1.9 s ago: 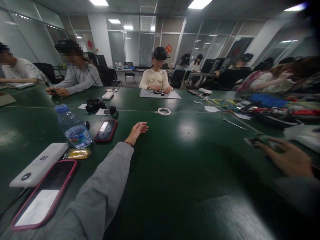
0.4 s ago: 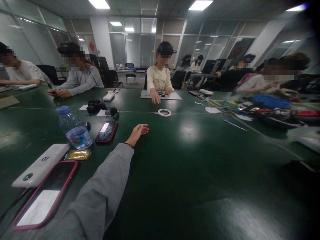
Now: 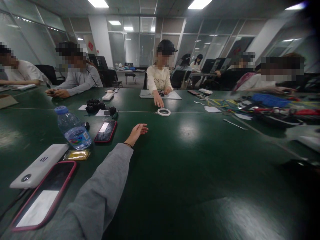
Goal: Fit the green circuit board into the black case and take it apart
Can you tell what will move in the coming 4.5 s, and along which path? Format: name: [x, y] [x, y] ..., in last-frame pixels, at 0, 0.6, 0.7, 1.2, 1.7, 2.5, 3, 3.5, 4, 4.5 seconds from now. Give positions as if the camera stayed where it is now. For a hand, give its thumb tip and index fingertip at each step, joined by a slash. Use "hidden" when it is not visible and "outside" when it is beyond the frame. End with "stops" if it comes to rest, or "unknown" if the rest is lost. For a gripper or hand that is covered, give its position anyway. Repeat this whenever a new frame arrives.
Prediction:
green circuit board: hidden [222, 131] [187, 125] [148, 132] [148, 132] [151, 129] [150, 129] hidden hidden hidden
black plastic case: [301, 170] [222, 134] [188, 128] [152, 133] [152, 133] [156, 129] [153, 128] [155, 129] [151, 131] [153, 131]
left hand: [143, 124]/[147, 125] [143, 124]/[146, 125] [141, 123]/[145, 124] [141, 123]/[145, 123] [142, 125]/[145, 123] [146, 127]/[147, 124] [146, 128]/[146, 123] [149, 135]/[146, 124] [148, 132]/[145, 122] [148, 137]/[146, 124]

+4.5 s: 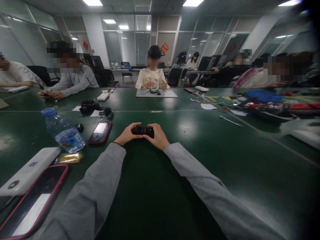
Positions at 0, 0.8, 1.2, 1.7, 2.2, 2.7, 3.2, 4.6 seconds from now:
black plastic case: [143, 131] [143, 132] [144, 132] [145, 129] [153, 126] [154, 127] [154, 127] [149, 131]
left hand: [142, 137]/[141, 124] [142, 137]/[142, 124] [139, 129]/[140, 122] [132, 120]/[138, 122] [139, 131]/[139, 122] [139, 136]/[141, 123] [138, 133]/[138, 121] [136, 126]/[137, 121]
right hand: [145, 136]/[148, 127] [145, 136]/[146, 127] [144, 137]/[146, 129] [146, 133]/[149, 125] [153, 128]/[158, 123] [153, 128]/[159, 124] [156, 126]/[159, 123] [149, 132]/[149, 127]

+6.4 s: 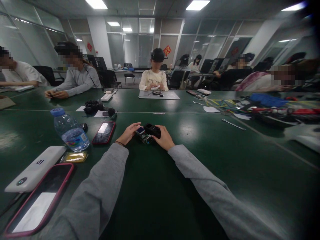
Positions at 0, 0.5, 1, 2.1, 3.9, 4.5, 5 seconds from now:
green circuit board: [144, 135] [144, 136] [144, 136] [144, 136] [144, 136] [143, 136] [151, 133]
black plastic case: [153, 131] [181, 130] [234, 142] hidden hidden hidden hidden
left hand: [140, 126]/[141, 123] [140, 126]/[140, 124] [138, 125]/[141, 125] [138, 126]/[141, 126] [137, 126]/[140, 126] [139, 125]/[141, 126] [141, 135]/[144, 123]
right hand: [153, 136]/[156, 126] [182, 135]/[187, 127] [230, 145]/[243, 141] unknown

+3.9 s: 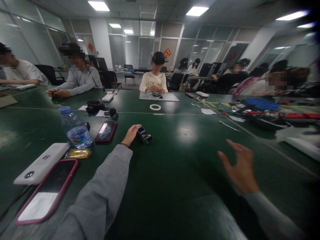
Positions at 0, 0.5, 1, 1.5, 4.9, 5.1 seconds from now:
green circuit board: [145, 135] [144, 135] [152, 132] [147, 134] [208, 135] [153, 133]
black plastic case: hidden hidden hidden hidden [207, 137] [153, 134]
left hand: [139, 125]/[141, 125] [140, 125]/[142, 125] [143, 134]/[145, 123] [144, 132]/[145, 128] [138, 125]/[139, 125] [140, 126]/[140, 124]
right hand: [223, 153]/[228, 142] [146, 141]/[144, 131] [156, 132]/[150, 132] [151, 132]/[145, 132] [208, 140]/[213, 134] [154, 139]/[154, 130]

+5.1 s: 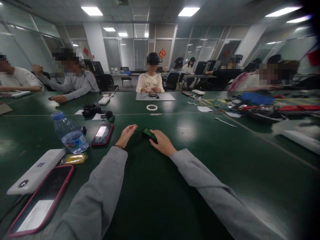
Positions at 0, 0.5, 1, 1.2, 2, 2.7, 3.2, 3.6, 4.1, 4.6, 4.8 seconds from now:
green circuit board: [149, 133] [144, 134] [144, 134] [143, 134] [143, 133] [143, 130] [143, 130] stops
black plastic case: [149, 135] [144, 135] [144, 135] [144, 135] [143, 134] [143, 131] [143, 131] [146, 127] stops
left hand: [136, 127]/[136, 126] [138, 129]/[139, 127] [139, 130]/[140, 127] [138, 130]/[140, 127] [123, 134]/[122, 129] [117, 128]/[116, 127] [137, 122]/[139, 123] [139, 124]/[140, 122] [140, 126]/[140, 123] stops
right hand: [151, 140]/[150, 130] [146, 140]/[147, 130] [146, 140]/[148, 131] [145, 140]/[148, 131] [146, 139]/[148, 130] [147, 137]/[148, 128] [146, 137]/[148, 127] [148, 131]/[148, 123] [151, 125]/[150, 123] [149, 126]/[149, 125] [149, 127]/[149, 125]

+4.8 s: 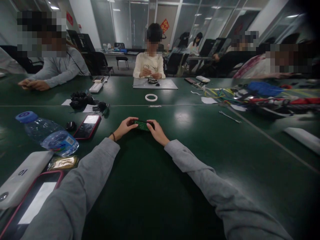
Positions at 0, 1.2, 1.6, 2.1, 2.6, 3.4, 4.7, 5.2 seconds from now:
black plastic case: [142, 125] [142, 125] [141, 125] [140, 126] [139, 125] [146, 116] [153, 120] [153, 119]
left hand: [137, 125]/[138, 119] [136, 124]/[136, 118] [137, 125]/[137, 117] [136, 130]/[137, 118] [135, 131]/[137, 118] [128, 115]/[133, 116] [136, 124]/[135, 117] [134, 122]/[134, 116]
right hand: [148, 125]/[147, 121] [146, 127]/[147, 121] [145, 128]/[148, 121] [145, 131]/[147, 124] [144, 132]/[146, 122] [150, 126]/[152, 113] [152, 125]/[154, 117] [155, 122]/[156, 118]

